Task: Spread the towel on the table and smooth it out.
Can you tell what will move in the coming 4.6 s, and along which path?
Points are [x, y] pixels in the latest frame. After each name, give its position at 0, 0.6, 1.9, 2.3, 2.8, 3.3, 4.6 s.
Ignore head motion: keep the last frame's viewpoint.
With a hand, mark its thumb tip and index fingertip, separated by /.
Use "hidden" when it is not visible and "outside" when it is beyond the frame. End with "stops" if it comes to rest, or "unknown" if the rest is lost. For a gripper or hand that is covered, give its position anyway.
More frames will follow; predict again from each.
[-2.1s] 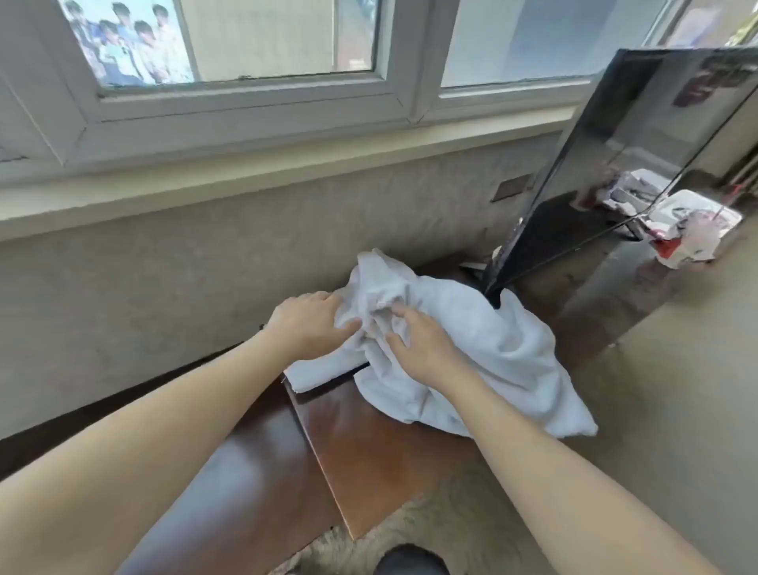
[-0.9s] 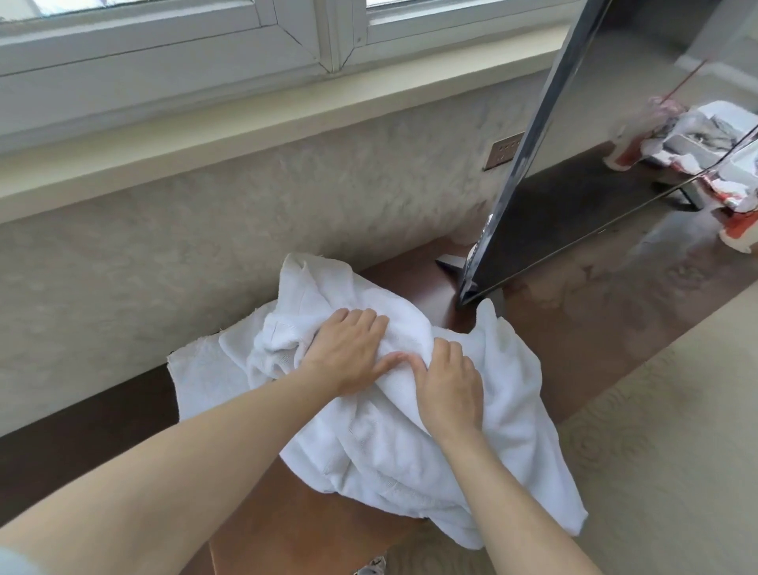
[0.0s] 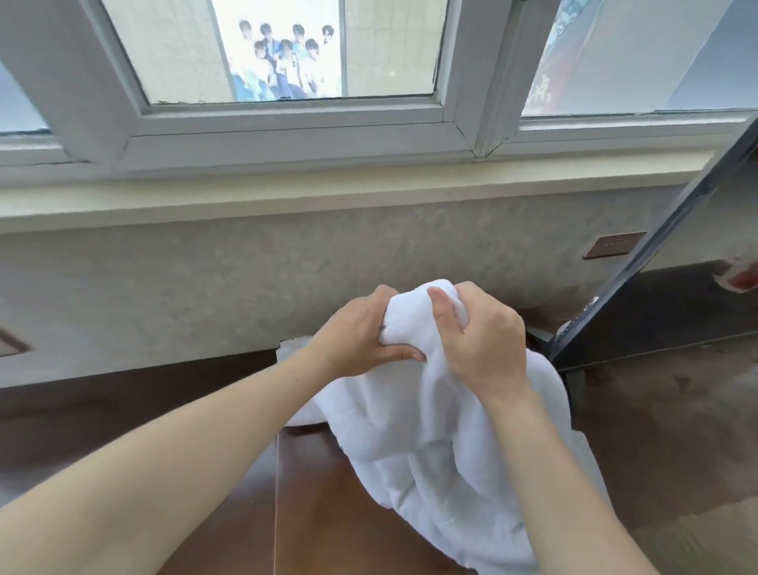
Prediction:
white towel with embossed lettering: [420, 391] outside outside outside outside outside outside
left hand: [424, 356]/[400, 306] outside outside outside outside [1, 441]/[1, 454] [88, 438]/[115, 407]
right hand: [441, 289]/[461, 320] outside/[22, 427] outside outside outside outside/[52, 485] [105, 477]/[121, 515]

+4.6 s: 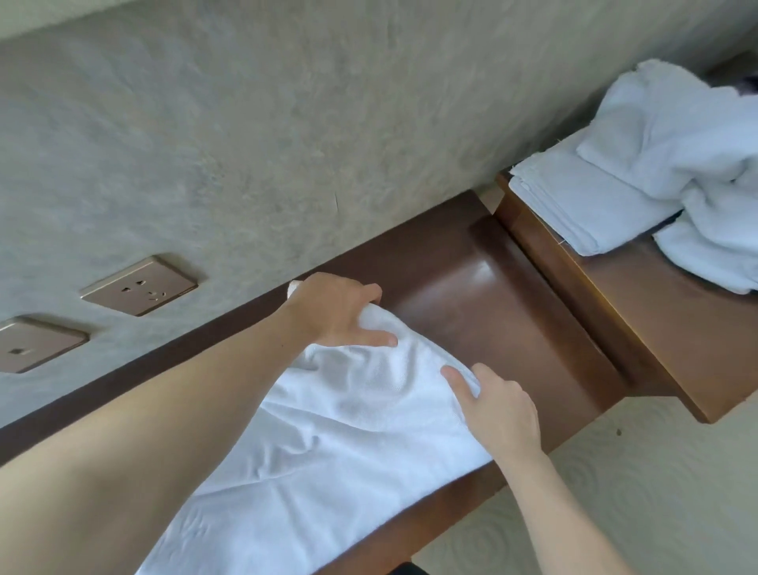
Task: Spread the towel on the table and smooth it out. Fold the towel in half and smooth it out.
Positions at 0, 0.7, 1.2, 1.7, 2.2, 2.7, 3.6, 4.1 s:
white towel with embossed lettering: [326, 439] [388, 401] [391, 388] [399, 374] [397, 374] [395, 381] [345, 417] [320, 437]
left hand: [395, 342]/[367, 307] [425, 295]/[409, 270] [442, 275]/[423, 270] [404, 250]/[388, 268] [417, 239]/[403, 247] [416, 254]/[403, 242] [378, 373]/[371, 328] [297, 382]/[277, 355]
right hand: [451, 372]/[482, 399] [499, 366]/[518, 395] [497, 370]/[525, 397] [508, 368]/[526, 392] [509, 370]/[525, 395] [514, 369]/[523, 383] [426, 366]/[441, 333] [351, 388]/[365, 349]

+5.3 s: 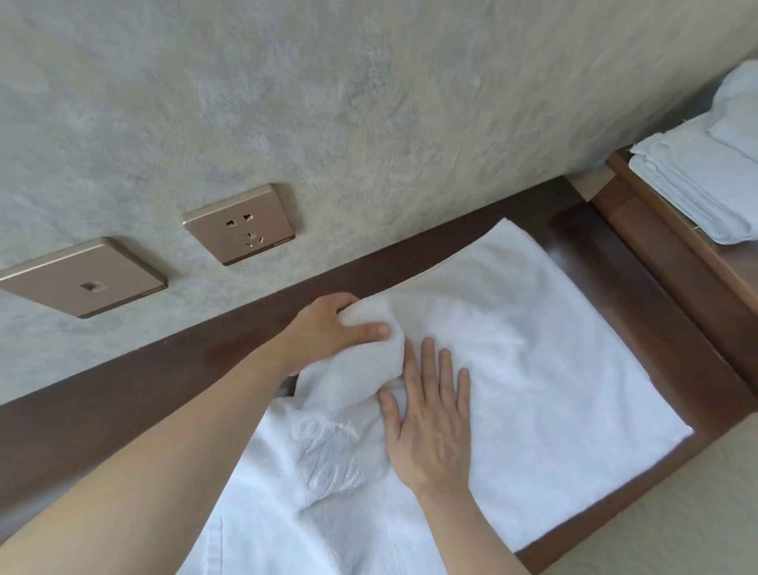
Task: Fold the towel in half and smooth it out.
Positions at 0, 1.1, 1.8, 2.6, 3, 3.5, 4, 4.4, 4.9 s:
white towel with embossed lettering: [426, 415] [414, 418] [380, 430] [350, 449] [343, 461] [354, 471] [354, 486] [358, 488] [358, 493]
left hand: [391, 329]/[372, 320] [320, 293]/[306, 302] [261, 354]/[246, 355] [178, 391]/[154, 354] [155, 423]/[110, 388] [184, 541]/[141, 533] outside outside outside
right hand: [388, 384]/[412, 344] [374, 392]/[387, 353] [264, 429]/[292, 374] [220, 476]/[251, 414] [205, 509]/[232, 440] [245, 514]/[265, 450] [253, 519]/[277, 455] [252, 520]/[274, 454] [249, 531]/[270, 463]

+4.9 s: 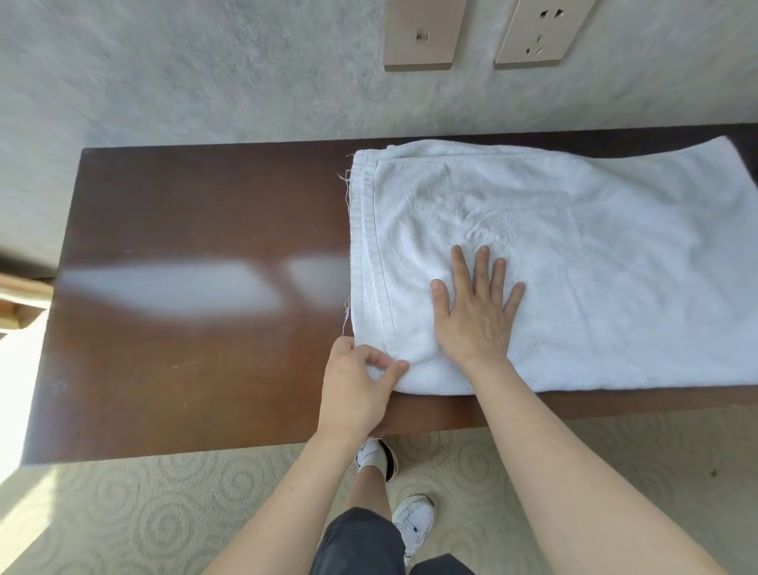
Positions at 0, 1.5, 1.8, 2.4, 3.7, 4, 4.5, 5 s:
white towel with embossed lettering: [554, 270] [553, 275] [560, 280] [545, 282] [535, 267] [530, 259] [537, 262] [552, 254]
left hand: [404, 363]/[391, 369] [355, 352]/[352, 358] [353, 354]/[348, 344] [493, 243]/[496, 206] [469, 176]/[460, 140] [548, 186]/[535, 156] [596, 215]/[576, 167] [587, 219]/[571, 172]
right hand: [439, 282]/[461, 247] [458, 301]/[483, 265] [460, 305]/[485, 267] [527, 207]/[553, 175] [528, 210]/[553, 180] [576, 202]/[572, 181] [628, 185]/[630, 160] [616, 146]/[625, 163]

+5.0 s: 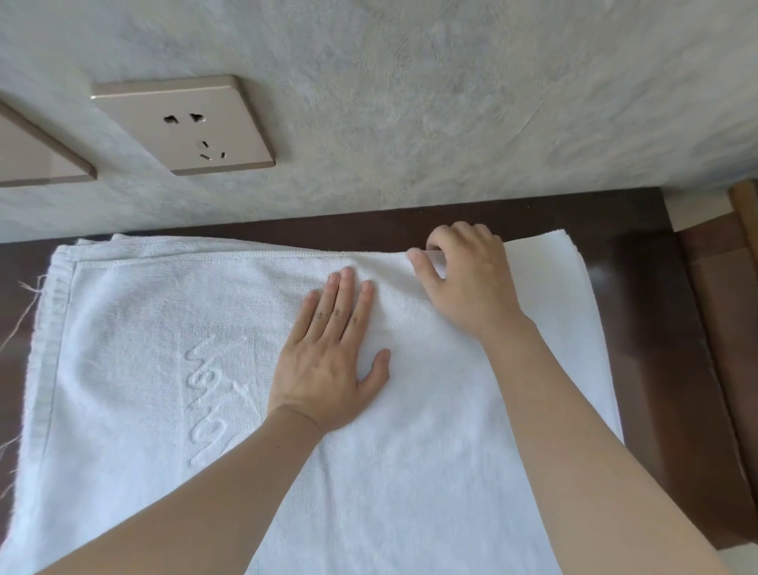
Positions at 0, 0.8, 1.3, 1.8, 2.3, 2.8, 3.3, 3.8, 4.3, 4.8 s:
left hand: [380, 346]/[360, 282] [382, 348]/[359, 297] [381, 348]/[360, 297] [380, 346]/[362, 290] [378, 347]/[372, 292] [378, 347]/[372, 290] [379, 347]/[370, 292] [376, 347]/[371, 290] [453, 313]/[430, 256] [450, 315]/[438, 256]
right hand: [416, 248]/[437, 262] [393, 273]/[414, 288] [388, 276]/[387, 262] [399, 256]/[414, 257] [392, 265]/[434, 269] [405, 252]/[425, 244] [426, 286]/[466, 288] [495, 246]/[510, 233] [514, 255]/[531, 249] [501, 230]/[564, 266]

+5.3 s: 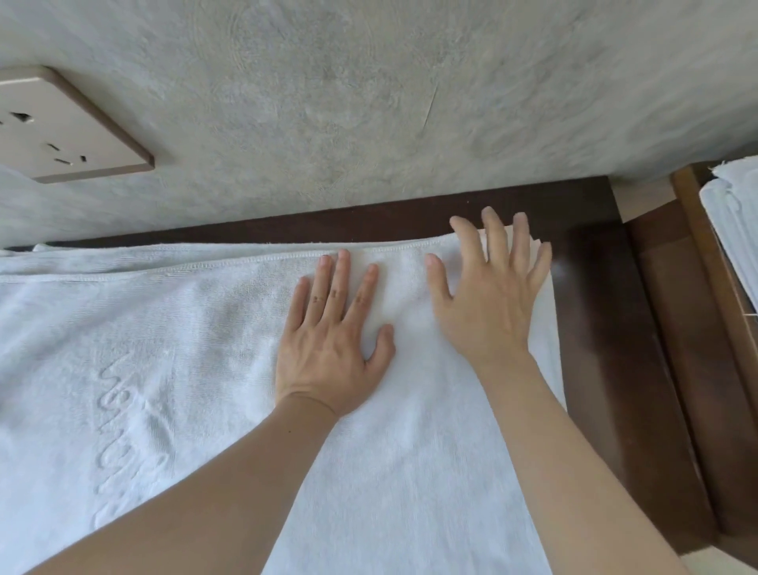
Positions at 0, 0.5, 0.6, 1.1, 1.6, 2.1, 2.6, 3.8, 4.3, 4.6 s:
left hand: [385, 323]/[367, 261] [390, 323]/[368, 259] [389, 324]/[368, 260] [385, 329]/[372, 272] [390, 349]/[391, 303] [385, 351]/[387, 304] [304, 370]/[299, 308] [33, 351]/[14, 292] [77, 473]/[63, 401] [73, 513]/[56, 435]
right hand: [432, 258]/[456, 224] [407, 325]/[419, 274] [436, 318]/[457, 271] [479, 416]/[513, 373] [494, 460]/[526, 412] [485, 448]/[517, 399] [433, 400]/[476, 355] [149, 362]/[178, 302] [153, 359]/[177, 304] [155, 361]/[192, 308]

